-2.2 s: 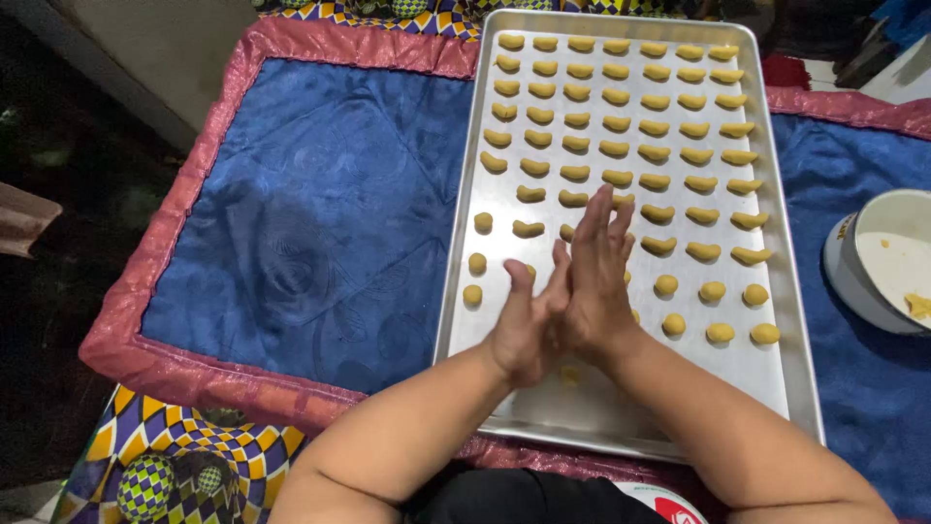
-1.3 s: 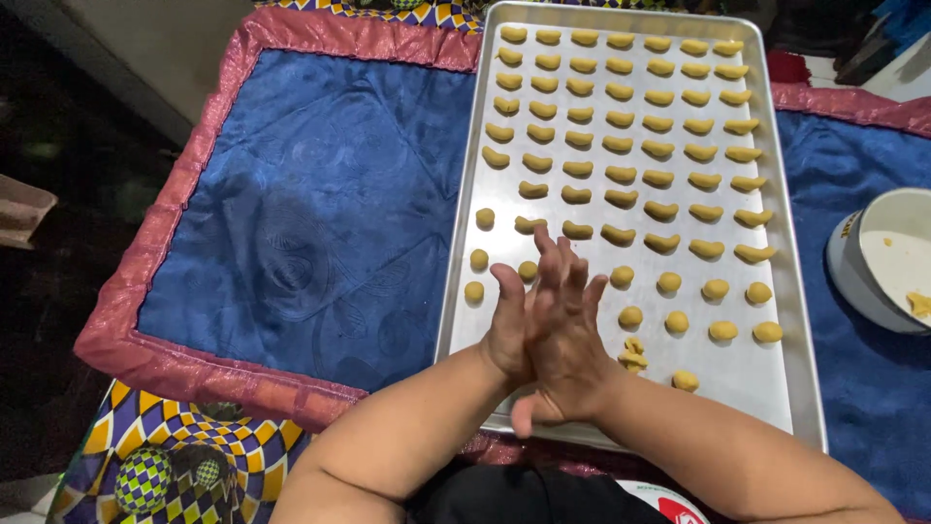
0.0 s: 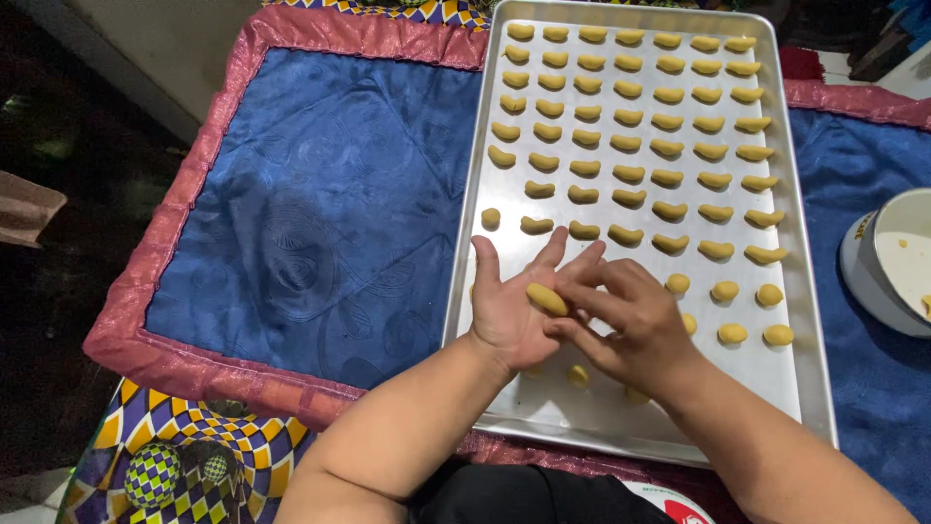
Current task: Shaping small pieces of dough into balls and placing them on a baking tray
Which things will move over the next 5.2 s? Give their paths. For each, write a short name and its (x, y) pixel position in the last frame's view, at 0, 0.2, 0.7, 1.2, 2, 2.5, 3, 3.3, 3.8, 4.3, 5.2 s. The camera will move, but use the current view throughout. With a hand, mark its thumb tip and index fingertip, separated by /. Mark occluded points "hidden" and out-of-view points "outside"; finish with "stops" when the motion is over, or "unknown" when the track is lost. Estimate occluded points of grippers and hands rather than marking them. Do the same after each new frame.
yellow dough piece: (547, 298) (541, 295) (530, 277) (521, 260) (515, 269) (506, 268) (512, 180) (493, 185) stops
yellow dough piece: (490, 218) (490, 218) (490, 218) (490, 218) (490, 218) (490, 218) (490, 218) (490, 218) (490, 218) (490, 218) (525, 246)
left hand: (464, 237)/(565, 222) (478, 238)/(546, 227) (552, 240)/(547, 238) (492, 206)/(523, 202) (485, 224)/(530, 209) (459, 219)/(522, 204) (438, 197)/(444, 187) (443, 197)/(450, 186) (447, 197)/(453, 187) (445, 198)/(453, 188) (537, 250)/(584, 266)
right hand: (544, 324)/(554, 290) (553, 300)/(550, 294) (547, 298)/(541, 304) (531, 268)/(526, 259) (513, 277)/(509, 268) (517, 273)/(515, 263) (520, 191)/(520, 176) (504, 192)/(504, 179) (504, 188)/(505, 172) (500, 198)/(502, 176) (535, 312)/(526, 305)

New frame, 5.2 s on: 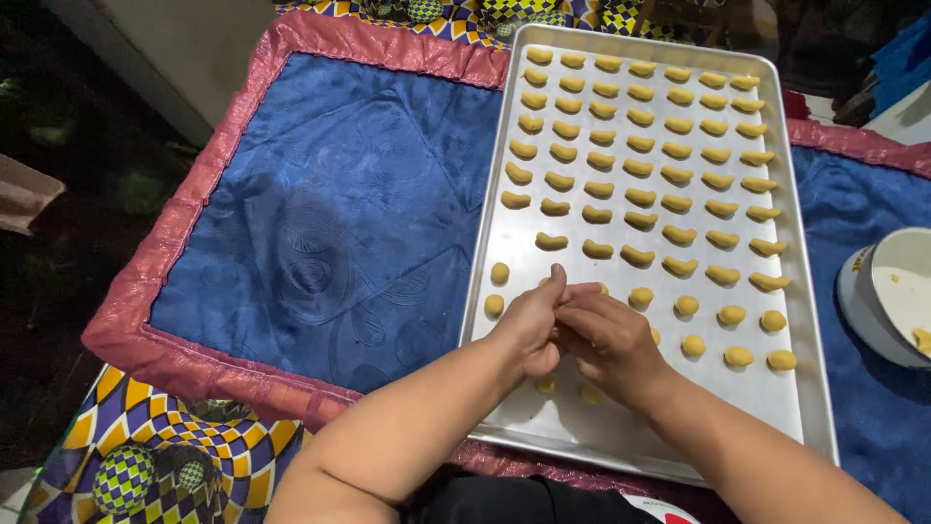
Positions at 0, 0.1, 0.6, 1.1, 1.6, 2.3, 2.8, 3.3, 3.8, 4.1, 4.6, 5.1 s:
yellow dough piece: (542, 261) (546, 264) (568, 282) (598, 333) hidden hidden hidden (581, 319) (583, 319) (584, 319) (586, 319) (578, 310)
left hand: (553, 265)/(597, 284) (555, 268)/(595, 288) (576, 209)/(624, 235) (564, 253)/(631, 285) (533, 232)/(595, 278) (550, 284)/(603, 259) (531, 239)/(592, 250) (511, 240)/(614, 228) (559, 342)/(650, 214) (532, 254)/(602, 232) (541, 245)/(617, 224) (539, 248)/(606, 233)
right hand: (553, 326)/(546, 318) (559, 327)/(550, 323) (642, 380)/(641, 371) (589, 317)/(623, 216) (510, 399)/(523, 279) (510, 396)/(577, 258) (525, 418)/(574, 281) (561, 310)/(611, 234) (543, 342)/(612, 231) (585, 329)/(644, 206) (569, 344)/(630, 229) (543, 400)/(592, 262)

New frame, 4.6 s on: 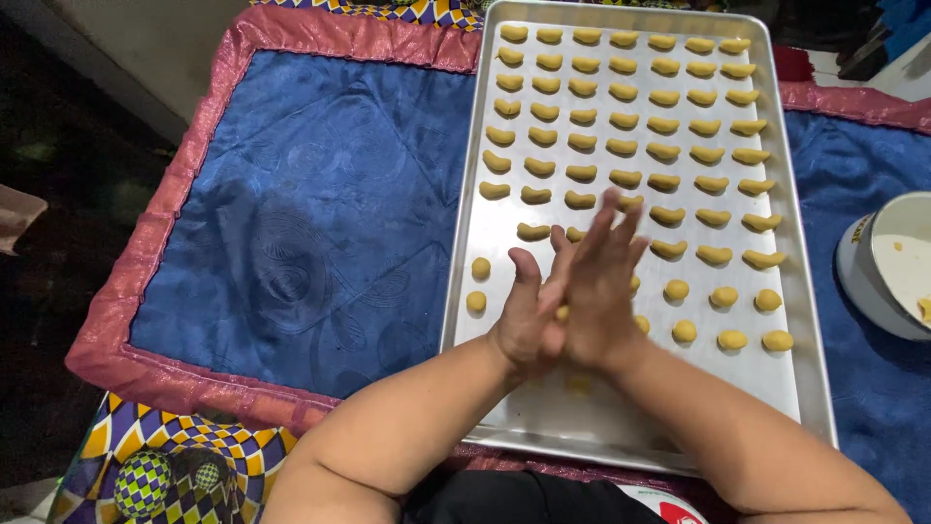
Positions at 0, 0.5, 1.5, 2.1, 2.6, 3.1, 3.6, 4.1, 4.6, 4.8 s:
yellow dough piece: (563, 313) (554, 303) (539, 284) (522, 247) (511, 224) (484, 228) (486, 225) hidden hidden hidden
left hand: (504, 242)/(591, 211) (507, 243)/(580, 221) (462, 224)/(562, 207) (573, 234)/(564, 216) (432, 167)/(428, 164) (445, 171)/(437, 168) (487, 180)/(464, 171) (494, 198)/(504, 215) (499, 205)/(482, 178) (484, 197)/(470, 163)
right hand: (542, 341)/(600, 218) (519, 400)/(562, 255) (535, 304)/(540, 278) (549, 286)/(544, 297) (528, 234)/(522, 222) (501, 240)/(501, 235) (496, 234)/(497, 225) (497, 215)/(496, 215) (509, 229)/(508, 225) (507, 233)/(500, 225)

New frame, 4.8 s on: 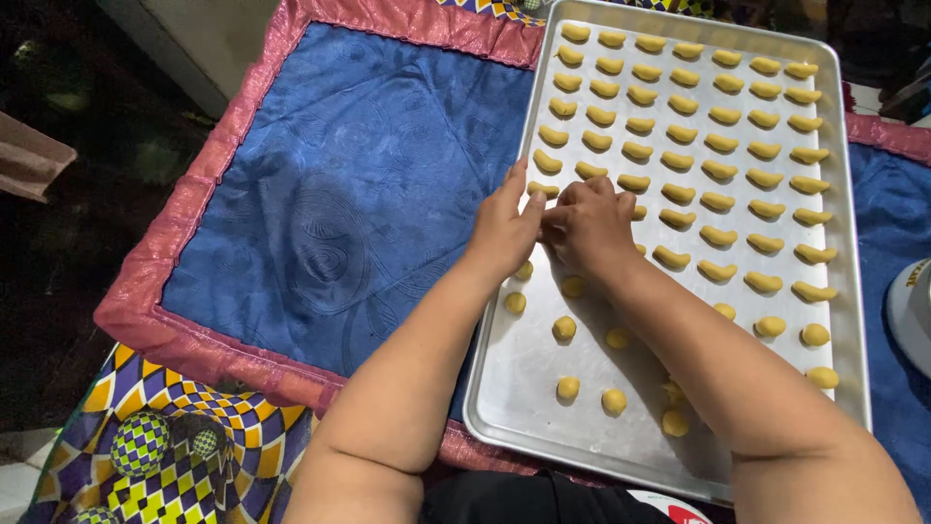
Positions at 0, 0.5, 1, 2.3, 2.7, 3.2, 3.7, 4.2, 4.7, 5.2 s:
yellow dough piece: (524, 271) (555, 282) (590, 295) hidden hidden (592, 312) (599, 301) (591, 300) hidden hidden
left hand: (538, 196)/(525, 161) (522, 173)/(506, 156) (580, 223)/(642, 252) (581, 228)/(685, 251) (571, 229)/(666, 266) (576, 228)/(655, 252) (611, 235)/(644, 256) (589, 228)/(653, 257) (556, 248)/(604, 231) (542, 227)/(666, 259)
right hand: (551, 236)/(545, 227) (518, 275)/(520, 264) (612, 284)/(592, 240) (534, 414)/(581, 265) (594, 335)/(626, 213) (602, 326)/(598, 313) (658, 364)/(650, 345) (676, 383)/(682, 378) (536, 398)/(545, 273) (574, 331)/(617, 239)

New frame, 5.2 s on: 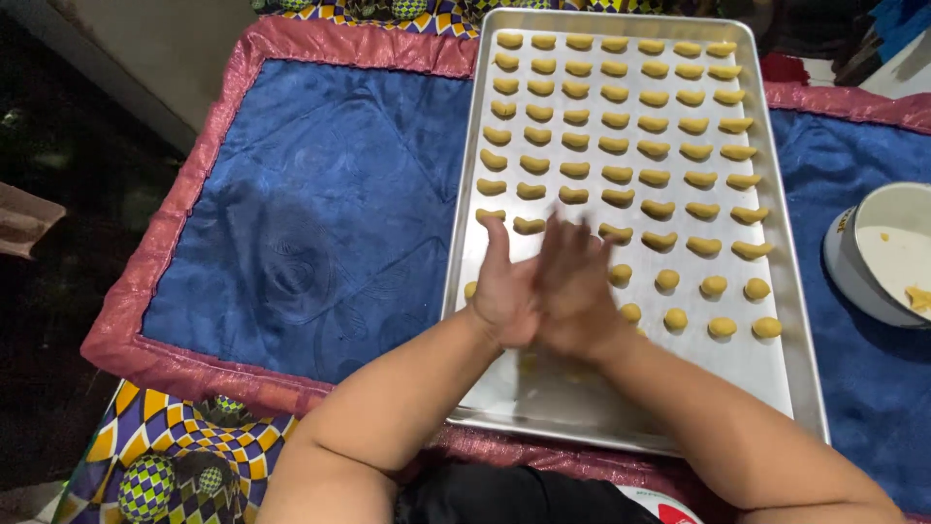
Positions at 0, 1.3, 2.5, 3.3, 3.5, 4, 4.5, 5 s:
left hand: (476, 218)/(590, 232) (504, 235)/(604, 226) (506, 230)/(600, 226) (492, 225)/(573, 218) (496, 228)/(574, 218) (494, 225)/(582, 194) (491, 238)/(566, 213) (502, 218)/(576, 204)
right hand: (524, 313)/(547, 221) (540, 264)/(597, 187) (541, 299)/(596, 192) (544, 304)/(591, 198) (494, 401)/(520, 259) (506, 317)/(544, 218) (539, 304)/(607, 188) (505, 386)/(556, 228)

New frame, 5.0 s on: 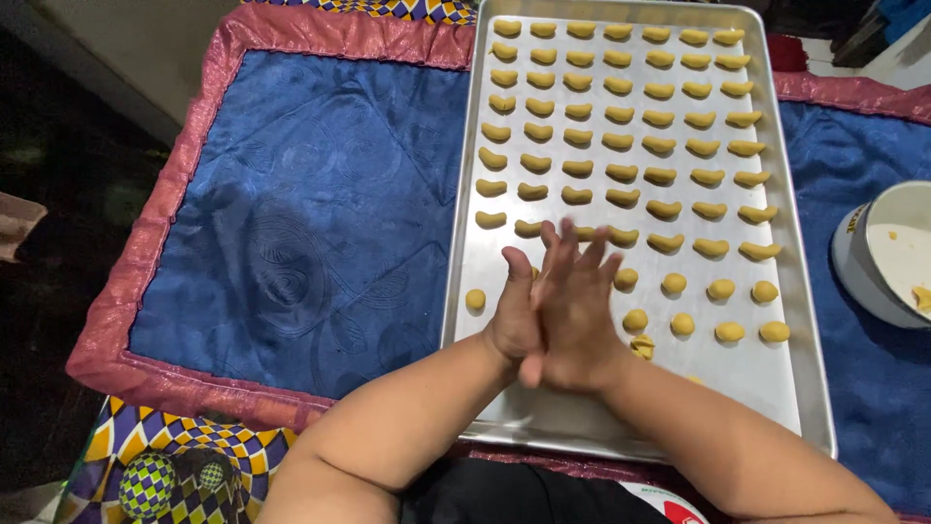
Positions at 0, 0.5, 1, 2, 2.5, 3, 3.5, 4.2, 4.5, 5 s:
yellow dough piece: hidden hidden hidden hidden (486, 257) (461, 263) (469, 264) stops
yellow dough piece: (534, 274) (534, 274) (534, 274) hidden hidden hidden (531, 267) (539, 280) (542, 287) (549, 300)
left hand: (507, 232)/(582, 211) (496, 234)/(591, 225) (493, 242)/(588, 215) (569, 239)/(543, 204) (432, 167)/(435, 162) (450, 173)/(448, 162) (494, 193)/(495, 184) (452, 213)/(542, 221) (481, 229)/(565, 226) (471, 214)/(580, 201)
right hand: (513, 407)/(565, 242) (514, 390)/(555, 254) (544, 317)/(599, 192) (541, 288)/(544, 300) (511, 264)/(509, 254) (490, 276)/(485, 262) (527, 276)/(526, 249) (519, 319)/(530, 233) (476, 416)/(492, 276) (523, 309)/(569, 209)

